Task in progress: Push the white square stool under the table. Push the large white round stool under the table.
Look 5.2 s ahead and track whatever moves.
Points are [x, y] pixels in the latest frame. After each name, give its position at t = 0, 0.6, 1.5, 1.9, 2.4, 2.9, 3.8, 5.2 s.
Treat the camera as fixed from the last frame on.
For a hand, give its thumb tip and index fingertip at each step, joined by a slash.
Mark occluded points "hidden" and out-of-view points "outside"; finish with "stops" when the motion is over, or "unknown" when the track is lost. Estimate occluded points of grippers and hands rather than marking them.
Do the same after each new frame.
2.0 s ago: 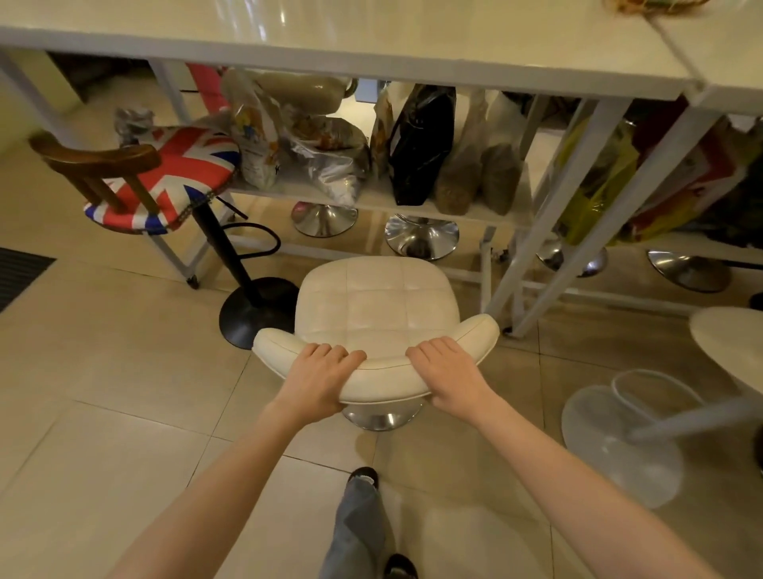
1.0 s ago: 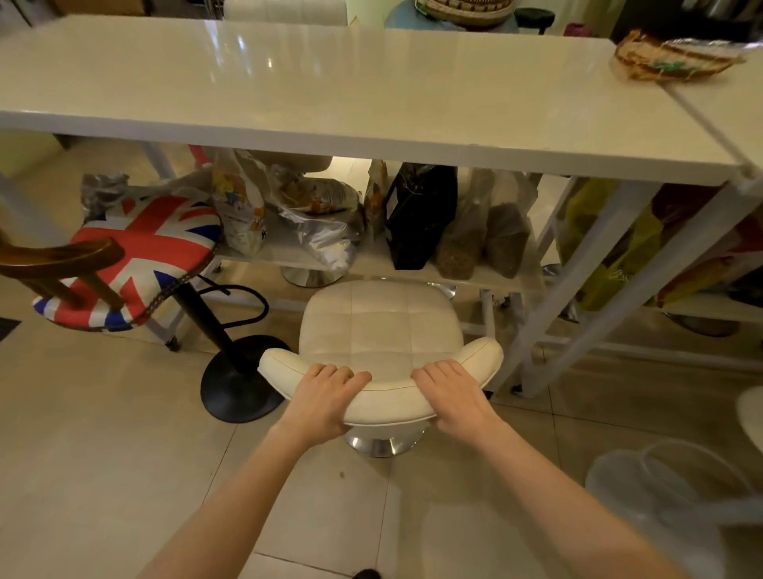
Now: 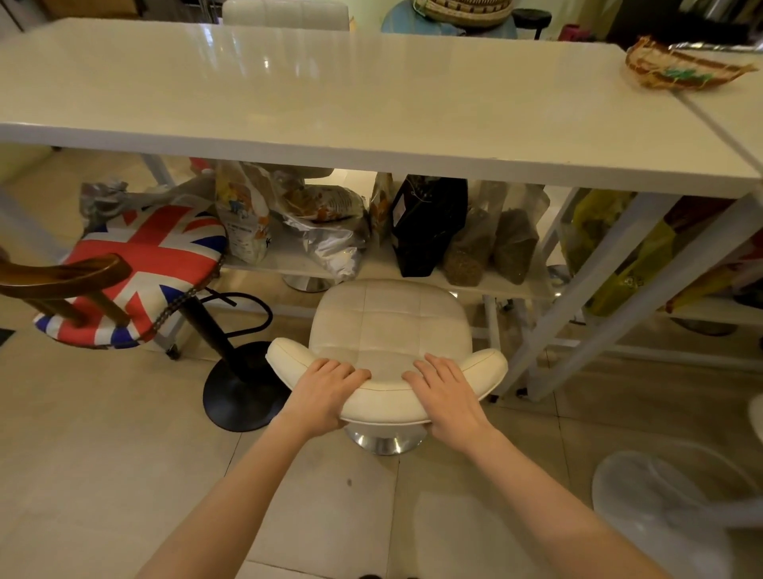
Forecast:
white square padded stool: [389, 349] [388, 348] [415, 342] stops
large white round stool: [756, 420] [756, 420] [756, 420] [756, 420] [756, 420] [756, 420] [756, 420] outside
left hand: [347, 430]/[365, 384] [318, 420]/[340, 378] [381, 425]/[396, 345] [603, 473]/[618, 384] outside outside outside outside
right hand: [435, 449]/[411, 387] [400, 456]/[388, 388] [401, 432]/[415, 359] [596, 487]/[677, 427] outside outside outside outside

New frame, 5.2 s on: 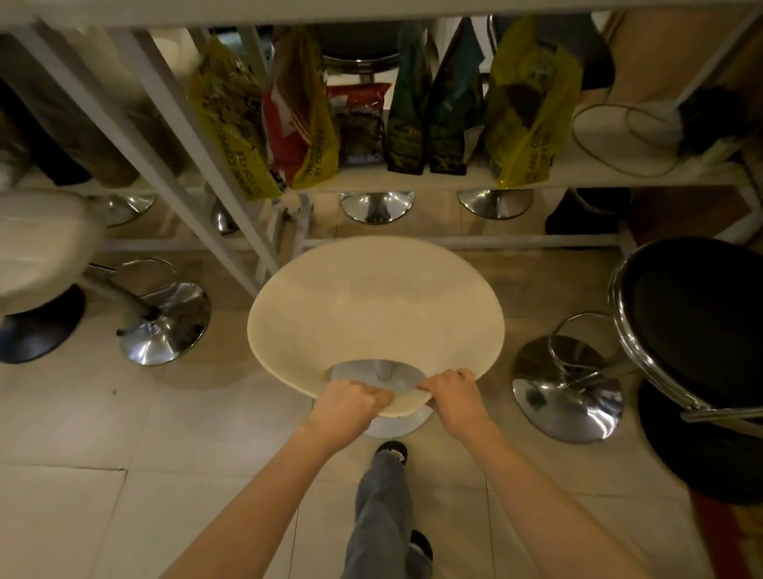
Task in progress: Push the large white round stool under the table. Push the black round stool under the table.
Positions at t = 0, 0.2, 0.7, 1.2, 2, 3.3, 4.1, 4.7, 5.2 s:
large white round stool: [376, 316] [375, 302] [373, 264] [372, 237] [371, 215] [496, 213] stops
left hand: [351, 443]/[372, 426] [354, 412]/[375, 397] [350, 350]/[365, 343] [347, 317]/[364, 306] [348, 290]/[361, 277] outside outside outside outside
right hand: [428, 391]/[419, 394] [426, 369]/[419, 373] [421, 323]/[414, 326] [416, 292]/[408, 293] [417, 269]/[409, 271] outside outside outside outside

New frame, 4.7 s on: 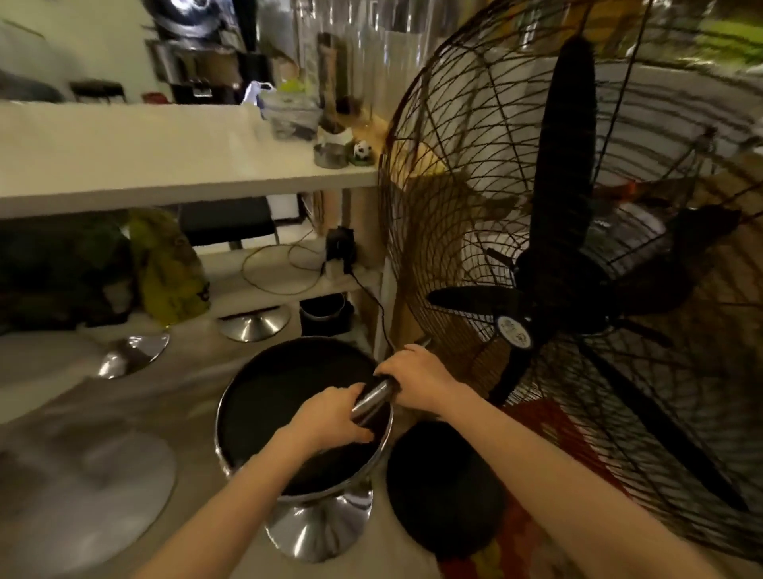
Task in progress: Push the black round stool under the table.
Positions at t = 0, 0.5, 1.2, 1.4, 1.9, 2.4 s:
black round stool with chrome backrest: [304, 412] [302, 409] [284, 381] [276, 369] [265, 349] [265, 344]
left hand: [370, 435]/[369, 390] [311, 422]/[320, 410] [267, 364]/[275, 354] [250, 341]/[257, 332] [224, 303]/[235, 299] [209, 294]/[222, 286]
right hand: [387, 390]/[374, 376] [378, 385]/[372, 379] [353, 356]/[341, 349] [334, 340]/[322, 330] [296, 287]/[288, 287] [295, 313]/[279, 300]

